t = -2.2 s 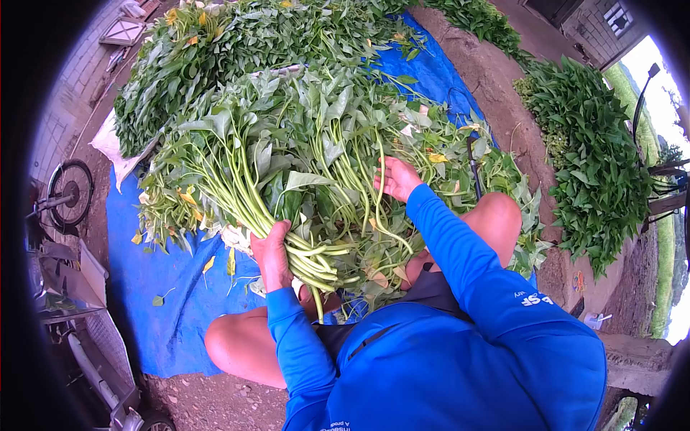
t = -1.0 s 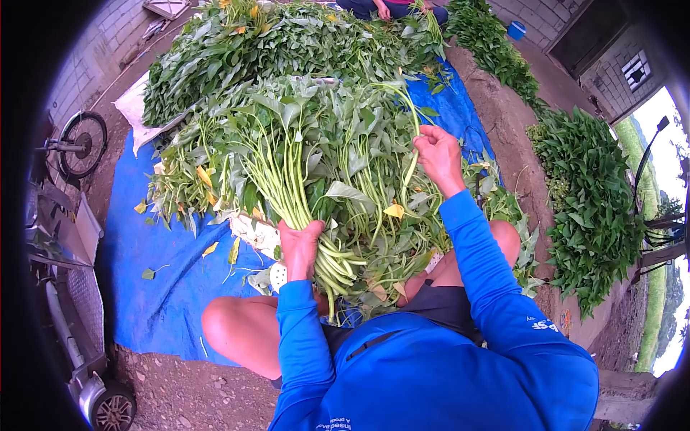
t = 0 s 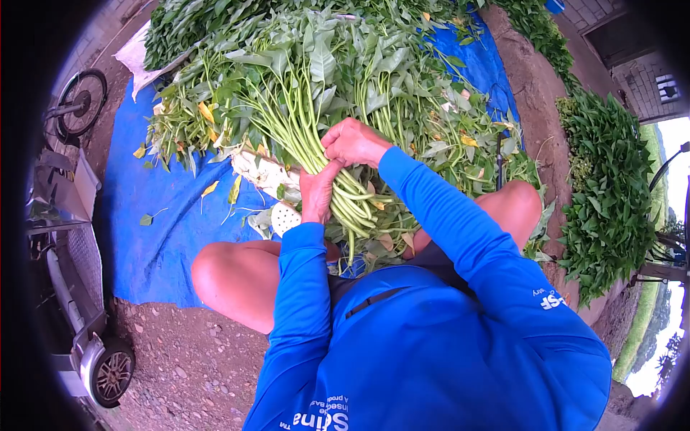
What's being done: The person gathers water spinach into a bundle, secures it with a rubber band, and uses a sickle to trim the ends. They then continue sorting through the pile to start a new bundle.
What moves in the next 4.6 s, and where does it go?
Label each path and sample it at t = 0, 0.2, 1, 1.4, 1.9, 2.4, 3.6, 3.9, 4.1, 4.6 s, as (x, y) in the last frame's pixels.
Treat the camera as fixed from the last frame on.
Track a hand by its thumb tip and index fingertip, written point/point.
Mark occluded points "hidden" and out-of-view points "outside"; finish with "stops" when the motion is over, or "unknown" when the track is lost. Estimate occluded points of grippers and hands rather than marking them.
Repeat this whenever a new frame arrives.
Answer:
bundle of water spinach: (302, 140) (302, 140) (298, 136) (279, 136) (291, 134) (296, 129) (312, 145) (318, 147) (312, 132) (414, 56)
leafy water spinach stalk: hidden hidden (417, 132) (417, 132) (417, 115) (473, 98) hidden hidden hidden hidden
left hand: (341, 160)/(331, 152) (334, 160)/(328, 157) (327, 152)/(328, 154) (312, 151)/(308, 149) (322, 155)/(316, 153) (328, 151)/(324, 150) (343, 159)/(344, 158) (348, 168)/(340, 158) (342, 163)/(332, 146) (311, 53)/(328, 18)
right hand: (326, 155)/(322, 148) (362, 152)/(362, 147) (407, 201)/(405, 203) (419, 222)/(422, 222) (416, 152)/(421, 151) (495, 118)/(487, 120) (366, 173)/(358, 163) (364, 181)/(355, 173) (381, 130)/(374, 129) (385, 165)/(378, 153)

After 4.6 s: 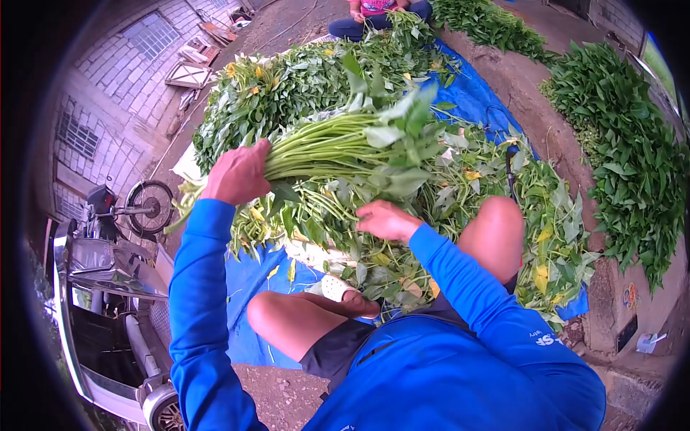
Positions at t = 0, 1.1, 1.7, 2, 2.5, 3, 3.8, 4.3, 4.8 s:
bundle of water spinach: (323, 149) (452, 227) (403, 272) (391, 292) (402, 295) (405, 293) (429, 298) (425, 287) (431, 294)
left hand: (263, 177)/(263, 155) (400, 223)/(425, 199) (385, 292)/(390, 264) (351, 294)/(342, 280) (368, 291)/(363, 279) (375, 283)/(364, 283) (412, 250)/(422, 255) (427, 262)/(426, 278) (413, 270)/(419, 277)
right hand: (357, 225)/(358, 218) (441, 201)/(438, 199) (406, 279)/(405, 259) (409, 309)/(405, 289) (383, 290)/(373, 270) (403, 282)/(397, 268) (414, 282)/(419, 277) (436, 304)/(430, 275) (437, 321)/(441, 298)

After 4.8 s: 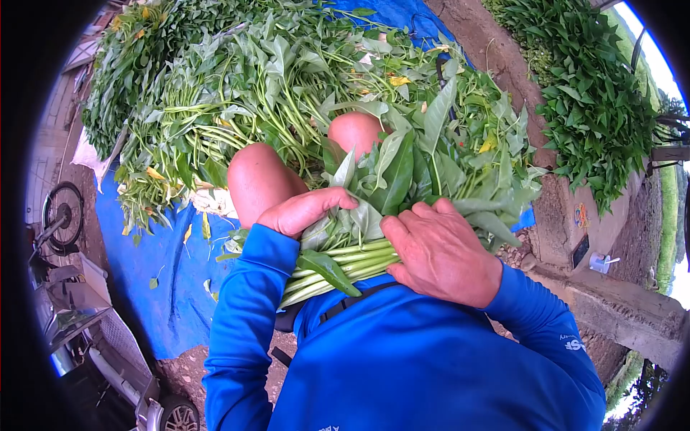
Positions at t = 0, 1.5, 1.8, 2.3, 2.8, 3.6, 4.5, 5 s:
bundle of water spinach: (383, 232) (336, 233) (344, 242) (310, 218) (364, 214) (354, 223) (325, 229) (326, 230)
left hand: (351, 203)/(359, 210) (323, 203)/(336, 178) (321, 214)/(326, 195) (317, 187)/(319, 171) (332, 210)/(363, 179) (317, 241)/(306, 196) (263, 273)/(268, 253) (277, 261)/(265, 264)
right hand: (399, 268)/(400, 238) (375, 266)/(351, 248) (379, 289)/(365, 263) (313, 265)/(291, 245) (281, 148)/(307, 111) (367, 232)/(330, 157) (330, 229)/(308, 189) (330, 232)/(307, 201)

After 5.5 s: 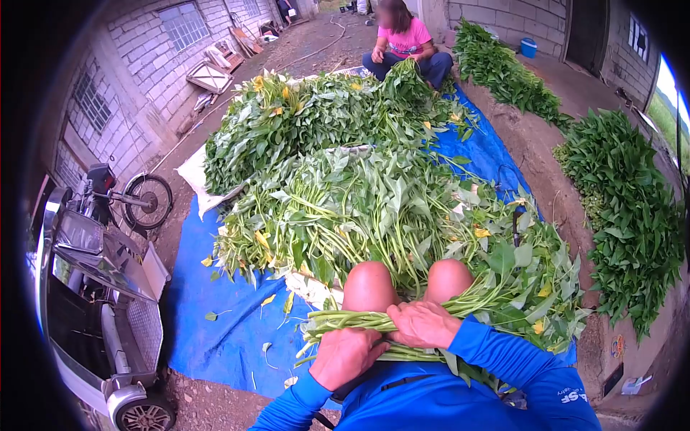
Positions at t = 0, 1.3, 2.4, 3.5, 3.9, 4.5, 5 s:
bundle of water spinach: (415, 326) (436, 329) (448, 329) (460, 327) (460, 338) (459, 342) (415, 348)
left hand: (390, 346)/(376, 341) (411, 334)/(417, 313) (415, 332)/(426, 310) (416, 336)/(431, 313) (422, 348)/(432, 321) (413, 370)/(429, 350) (367, 379)/(369, 344)
right hand: (394, 337)/(400, 316) (462, 324)/(447, 305) (451, 368)/(443, 360) (502, 277)/(511, 231) (456, 336)/(443, 316) (547, 308)/(533, 282) (375, 375)/(380, 340)

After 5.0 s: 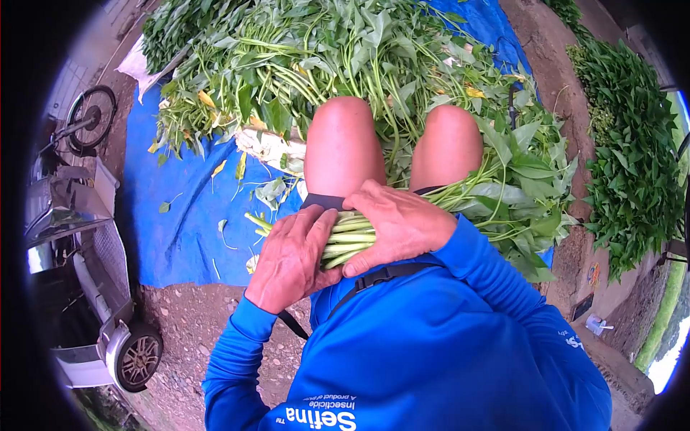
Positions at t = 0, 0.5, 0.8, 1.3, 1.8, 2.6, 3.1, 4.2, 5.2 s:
bundle of water spinach: (404, 221) (402, 213) (411, 179) (426, 161) hidden (438, 224) (411, 223) (405, 229) (402, 239)
left hand: (339, 266)/(340, 212) (323, 243)/(342, 197) (315, 168)/(352, 129) (361, 237)/(351, 159) unknown
right hand: (351, 260)/(355, 205) (373, 245)/(366, 195) (384, 186)/(385, 156) (402, 175)/(400, 132) unknown

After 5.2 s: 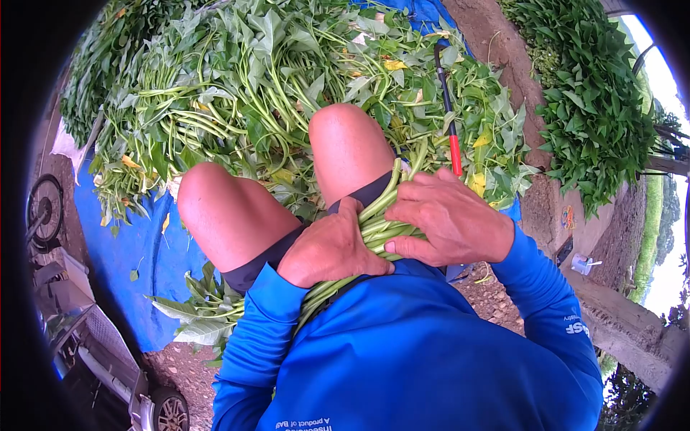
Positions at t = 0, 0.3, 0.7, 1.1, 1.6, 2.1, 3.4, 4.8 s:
bundle of water spinach: (334, 275) (338, 262) (333, 268) (270, 238) (304, 237) (247, 232) (139, 240) (237, 251)
left hand: (384, 271)/(349, 215) (383, 256)/(385, 226) (383, 267)/(386, 211) (277, 223)/(304, 172) (346, 222)/(328, 148) (258, 182)/(275, 147) (109, 158)/(120, 128) (219, 206)/(239, 163)
right hand: (399, 245)/(396, 219) (406, 191)/(408, 155) (383, 206)/(372, 201) (389, 213)/(380, 162) (303, 116)/(328, 78) (311, 101)/(324, 65) (187, 272)/(189, 259) (230, 153)/(242, 156)

